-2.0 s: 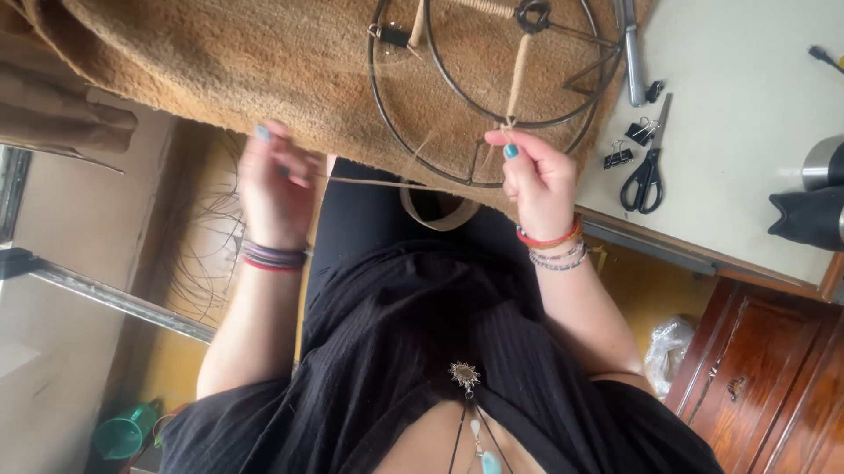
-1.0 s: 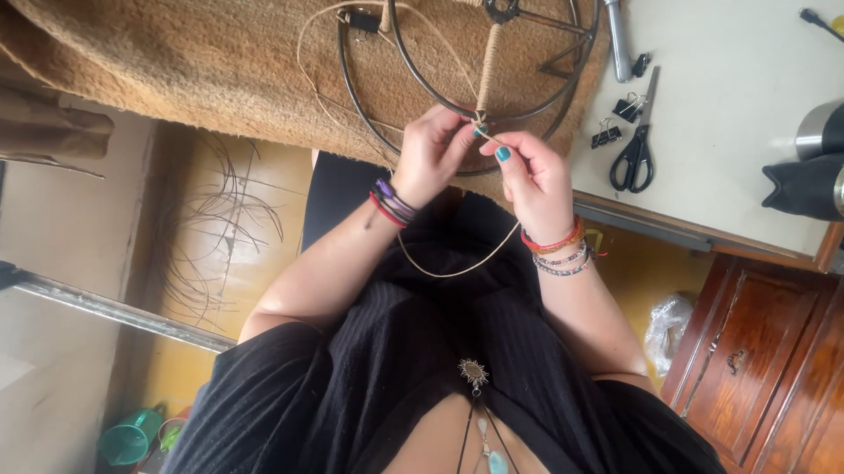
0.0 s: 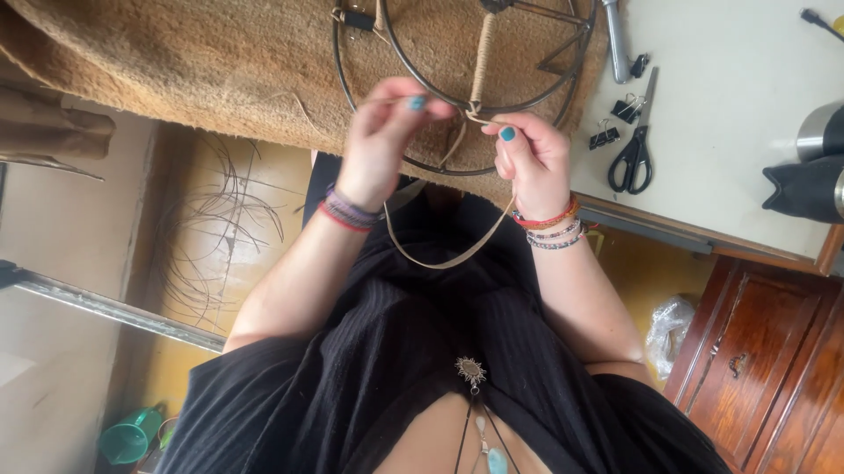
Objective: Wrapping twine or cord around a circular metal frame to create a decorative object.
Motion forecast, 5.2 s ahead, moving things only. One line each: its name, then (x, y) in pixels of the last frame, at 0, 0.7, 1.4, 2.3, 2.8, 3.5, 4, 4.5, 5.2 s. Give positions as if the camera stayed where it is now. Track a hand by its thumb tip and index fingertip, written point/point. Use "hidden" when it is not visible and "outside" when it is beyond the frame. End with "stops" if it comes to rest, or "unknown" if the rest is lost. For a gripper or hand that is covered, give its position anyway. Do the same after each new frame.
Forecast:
round metal wire frame: (464, 59) (472, 52) (468, 55) (470, 61) (481, 56) (468, 53) (468, 56) (472, 57) (471, 64)
long beige twine: (446, 265) (402, 294) (419, 224) (388, 214) (452, 211) (439, 200) (382, 171) (359, 177) (480, 222)
left hand: (419, 104)/(420, 91) (487, 125)/(490, 110) (404, 124)/(424, 124) (176, 108)/(100, 90) (457, 138)/(470, 111) (460, 91)/(483, 106) (417, 178)/(438, 190) (100, 120)/(113, 121) (460, 145)/(466, 129)
right hand: (508, 129)/(493, 123) (527, 122)/(508, 118) (492, 134)/(489, 129) (487, 138)/(473, 131) (523, 115)/(507, 115) (457, 60)/(474, 77) (476, 150)/(459, 124) (481, 132)/(465, 130) (526, 144)/(538, 149)

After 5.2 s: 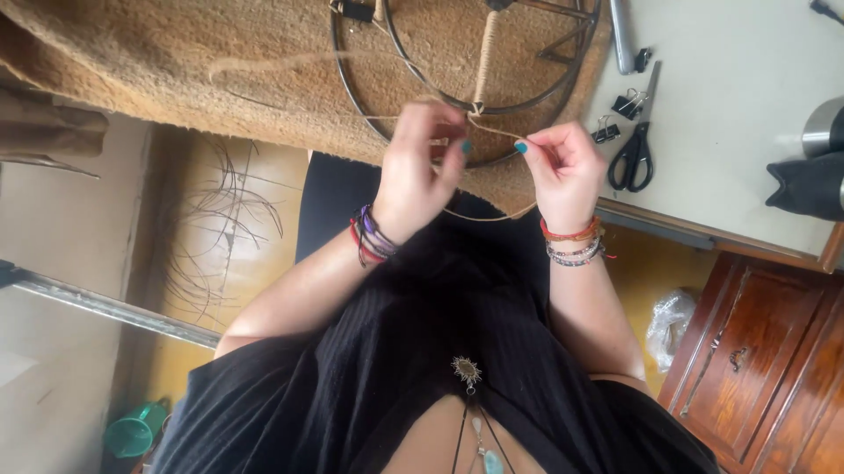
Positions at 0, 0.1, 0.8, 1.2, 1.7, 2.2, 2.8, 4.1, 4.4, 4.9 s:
long beige twine: (475, 219) (476, 214) (459, 283) (444, 223) (345, 173) (366, 177) (443, 282) (409, 300) (388, 283) (342, 170)
left hand: (453, 141)/(459, 124) (436, 129)/(394, 70) (468, 129)/(472, 92) (456, 106)/(474, 117) (396, 143)/(420, 155) (211, 133)/(239, 149) (430, 200)/(372, 222) (442, 116)/(441, 114) (439, 201)/(427, 207) (257, 148)/(244, 168)
right hand: (522, 138)/(534, 144) (522, 135)/(532, 141) (538, 133)/(525, 147) (503, 79)/(494, 79) (474, 149)/(461, 137) (483, 123)/(466, 109) (497, 128)/(479, 122) (475, 113)/(479, 93) (472, 146)/(456, 120) (491, 122)/(468, 112)

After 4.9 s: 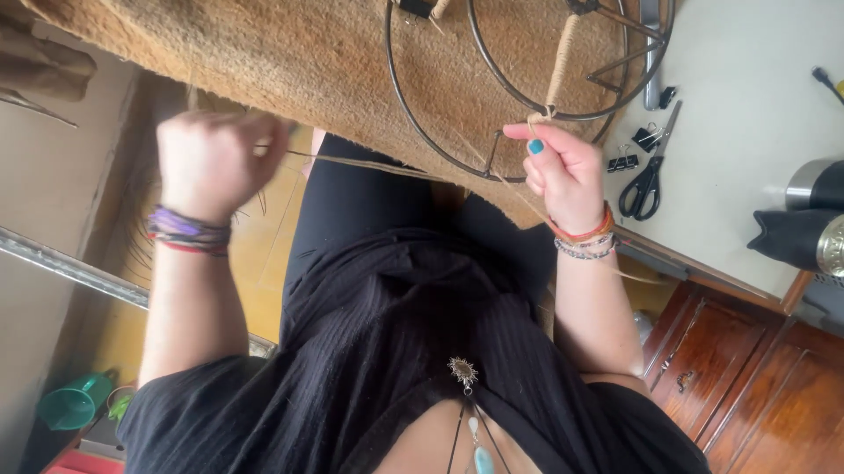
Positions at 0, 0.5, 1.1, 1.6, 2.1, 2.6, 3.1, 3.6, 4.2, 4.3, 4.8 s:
round metal wire frame: (531, 63) (526, 61) (520, 66) (532, 68) (550, 49) (546, 49) (522, 64) (508, 82) (518, 69) (516, 68) (526, 67)
long beige twine: (376, 166) (494, 185) (419, 242) (438, 195) (415, 264) (437, 251) (467, 252) (456, 226) (482, 235) (486, 202) (387, 170)
left hand: (288, 129)/(271, 148) (486, 152)/(510, 116) (482, 158)/(473, 152) (365, 185)/(347, 193) (463, 133)/(473, 104) (546, 104)/(554, 99) (503, 101)/(501, 97) (495, 131)/(509, 112) (476, 203)/(467, 201) (478, 217)/(465, 218) (253, 109)/(248, 133)
right hand: (533, 142)/(510, 127) (533, 136)/(516, 136) (514, 151)/(520, 139) (523, 143)/(507, 122) (576, 113)/(560, 99) (552, 118)/(540, 99) (501, 171)/(506, 150) (527, 110)/(532, 129) (500, 169)/(485, 154) (501, 163)/(481, 137) (530, 138)/(513, 135)

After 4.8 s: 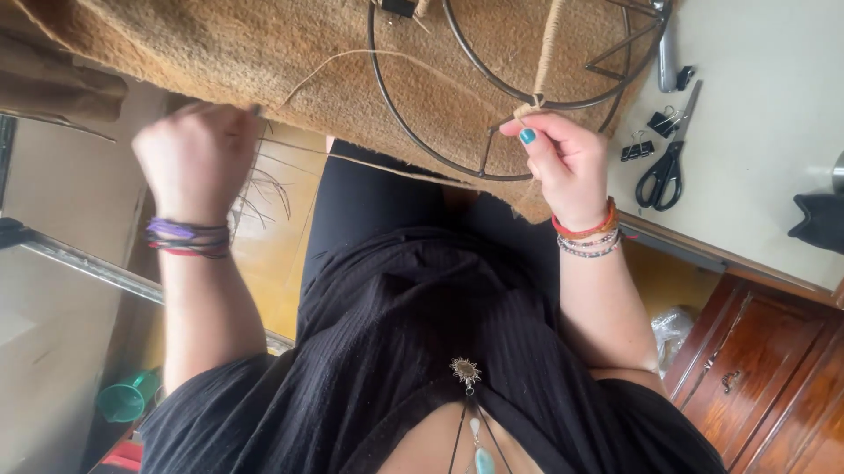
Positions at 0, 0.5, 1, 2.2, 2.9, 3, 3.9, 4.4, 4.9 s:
round metal wire frame: (517, 55) (502, 63) (504, 58) (504, 64) (505, 70) (506, 65) (510, 62) (503, 65) (503, 63)
long beige twine: (382, 169) (430, 238) (479, 193) (427, 246) (438, 238) (441, 226) (383, 182) (449, 220) (473, 232)
left hand: (252, 117)/(248, 141) (490, 127)/(503, 126) (473, 206)/(450, 217) (495, 137)/(487, 130) (485, 126)/(494, 115) (486, 120)/(492, 107) (267, 145)/(249, 165) (490, 132)/(515, 122) (469, 197)/(458, 199)
right hand: (525, 128)/(508, 126) (533, 99)/(529, 108) (488, 169)/(478, 145) (521, 144)/(524, 146) (513, 93)/(509, 110) (518, 101)/(510, 97) (514, 137)/(498, 139) (526, 107)/(523, 119) (511, 168)/(535, 146)

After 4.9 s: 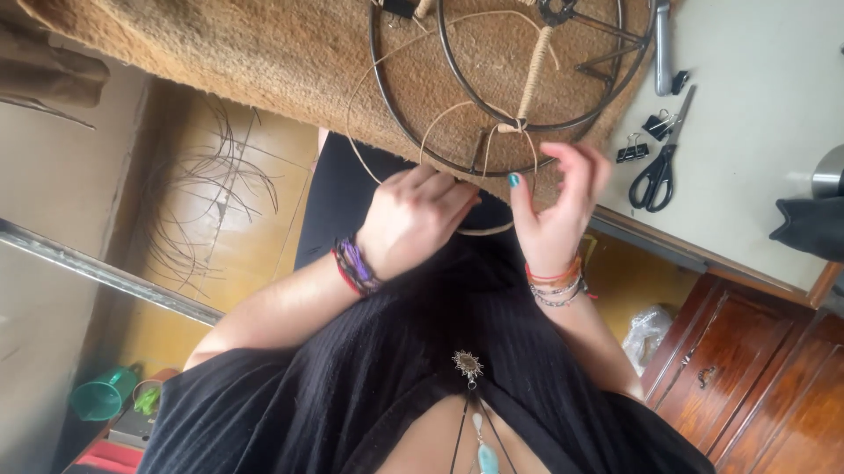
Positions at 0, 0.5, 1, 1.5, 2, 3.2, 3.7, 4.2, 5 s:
round metal wire frame: (512, 63) (517, 60) (531, 48) (520, 49) (509, 64) (505, 64) (510, 65) (521, 63) (517, 61)
long beige twine: (477, 232) (456, 195) (423, 169) (417, 203) (465, 214) (475, 183) (461, 209) (429, 248) (489, 191)
left hand: (474, 197)/(463, 198) (419, 187)/(400, 195) (300, 116)/(266, 161) (192, 83)/(200, 76) (495, 144)/(491, 133) (479, 116)/(472, 100) (439, 217)/(423, 222) (391, 138)/(410, 110) (480, 216)/(459, 226)
right hand: (516, 169)/(541, 148) (501, 144)/(485, 129) (534, 136)/(513, 130) (516, 143)/(495, 137) (505, 148)/(496, 138) (508, 89)/(513, 66) (488, 149)/(478, 122) (521, 128)/(504, 126) (497, 159)/(487, 126)

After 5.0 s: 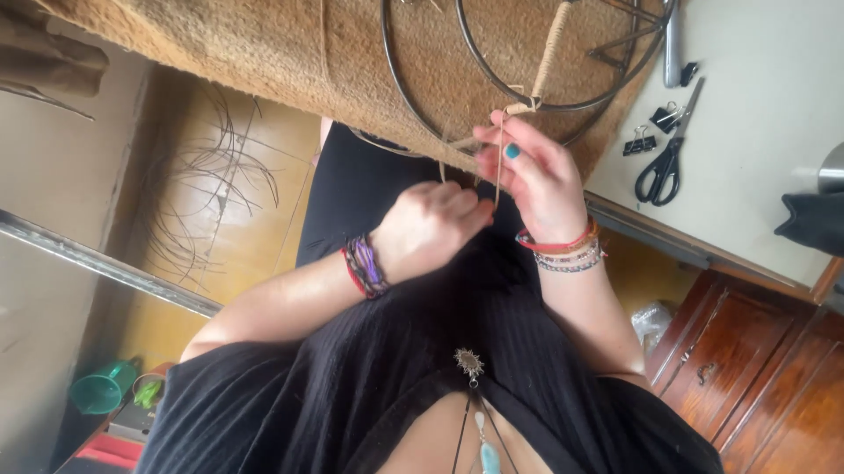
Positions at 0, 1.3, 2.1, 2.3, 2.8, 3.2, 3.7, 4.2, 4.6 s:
round metal wire frame: (527, 53) (516, 58) (533, 30) (530, 35) (539, 39) (546, 31) stops
long beige twine: (497, 184) (481, 243) (478, 252) (477, 252) (493, 200) (492, 279) (421, 161) (450, 240) (355, 126)
left hand: (488, 210)/(467, 220) (494, 131)/(493, 123) (509, 92)/(506, 87) (507, 94)/(499, 88) (513, 85)/(518, 86) (494, 140)/(479, 136) (368, 134)/(343, 153) (493, 122)/(526, 78) (498, 95)/(494, 95)
right hand: (505, 153)/(494, 119) (553, 158)/(555, 159) (559, 136)/(567, 131) (561, 133)/(572, 146) (515, 29)/(526, 43) (523, 132)/(514, 118) (519, 119)/(503, 104) (561, 94)/(547, 98) (533, 81)/(539, 49)

